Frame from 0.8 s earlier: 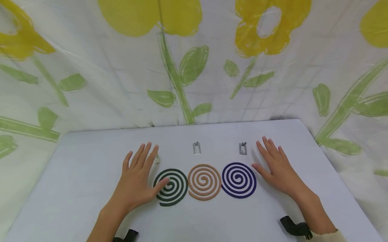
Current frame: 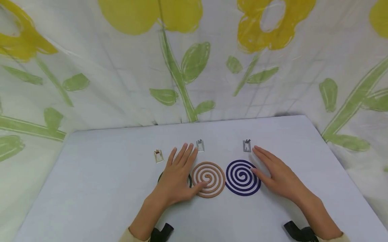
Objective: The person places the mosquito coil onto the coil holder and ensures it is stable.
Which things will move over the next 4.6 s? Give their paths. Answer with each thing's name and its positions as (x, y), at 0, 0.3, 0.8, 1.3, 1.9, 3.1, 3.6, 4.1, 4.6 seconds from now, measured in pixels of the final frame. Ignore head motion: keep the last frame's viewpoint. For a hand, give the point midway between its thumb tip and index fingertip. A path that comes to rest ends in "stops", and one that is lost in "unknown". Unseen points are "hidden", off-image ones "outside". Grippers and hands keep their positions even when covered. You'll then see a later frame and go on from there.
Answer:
left hand: (199, 165) (210, 168) (226, 171) (232, 177) stops
right hand: (250, 160) (249, 162) (248, 167) (248, 171) (246, 175) (247, 180) (247, 178) stops

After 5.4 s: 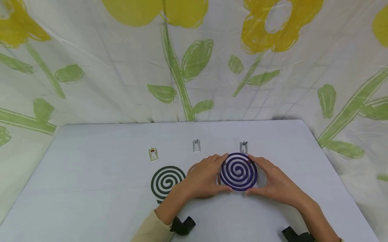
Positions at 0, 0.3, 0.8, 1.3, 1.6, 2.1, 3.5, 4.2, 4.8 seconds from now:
purple mosquito coil: (238, 172) (237, 173) (237, 171) (237, 171) (237, 170) (235, 167) (234, 149) (241, 140) (242, 141)
left hand: (228, 171) (226, 171) (227, 171) (227, 171) (226, 170) (224, 167) (222, 146) (230, 136) (231, 136)
right hand: (244, 175) (244, 175) (244, 174) (244, 174) (244, 173) (242, 167) (240, 144) (247, 132) (246, 133)

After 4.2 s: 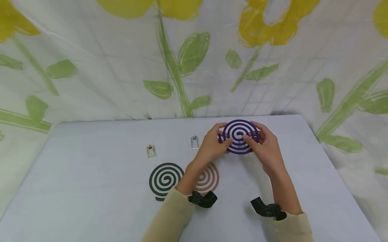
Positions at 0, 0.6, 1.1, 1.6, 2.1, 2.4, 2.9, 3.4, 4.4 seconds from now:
left hand: (228, 132) (229, 133) (234, 130) (237, 131) stops

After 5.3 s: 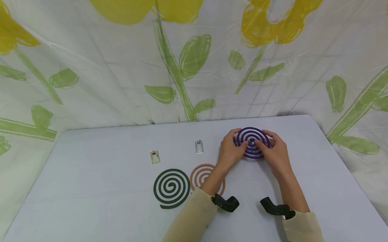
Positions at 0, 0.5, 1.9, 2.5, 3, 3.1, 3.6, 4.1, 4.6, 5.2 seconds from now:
left hand: (242, 135) (241, 136) (241, 135) (239, 136) (238, 136) (238, 136) (237, 136) (233, 140) (224, 150) (205, 158)
right hand: (257, 134) (257, 135) (257, 136) (258, 137) (257, 136) (257, 137) (259, 135) (254, 134) (237, 135) (215, 150)

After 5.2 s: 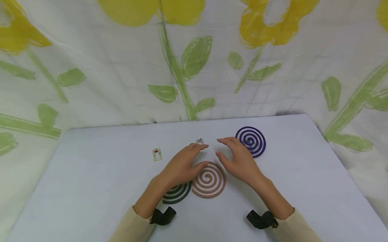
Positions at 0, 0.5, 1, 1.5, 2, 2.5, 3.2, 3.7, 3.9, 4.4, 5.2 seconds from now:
tan mosquito coil: (208, 179) (208, 179) (208, 179) (208, 179) (208, 179) (208, 179) (208, 179) (208, 179) (209, 179) (209, 176) (207, 171)
left hand: (206, 155) (197, 163) (197, 171) (195, 177) (195, 181) (196, 180) (198, 181) (198, 181) (198, 180) (199, 178) (197, 173)
right hand: (215, 147) (210, 161) (210, 170) (213, 175) (215, 180) (214, 181) (214, 181) (214, 181) (214, 180) (215, 176) (213, 173)

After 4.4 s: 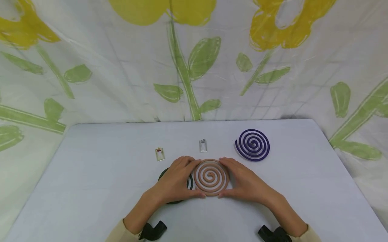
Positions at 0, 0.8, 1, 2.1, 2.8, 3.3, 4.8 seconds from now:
tan mosquito coil: (211, 177) (210, 172) (209, 170) (205, 154) (203, 144) (206, 141) (204, 141)
left hand: (201, 178) (200, 173) (199, 170) (195, 151) (191, 138) (195, 133) (195, 134)
right hand: (217, 177) (215, 174) (215, 172) (211, 153) (207, 141) (211, 136) (209, 134)

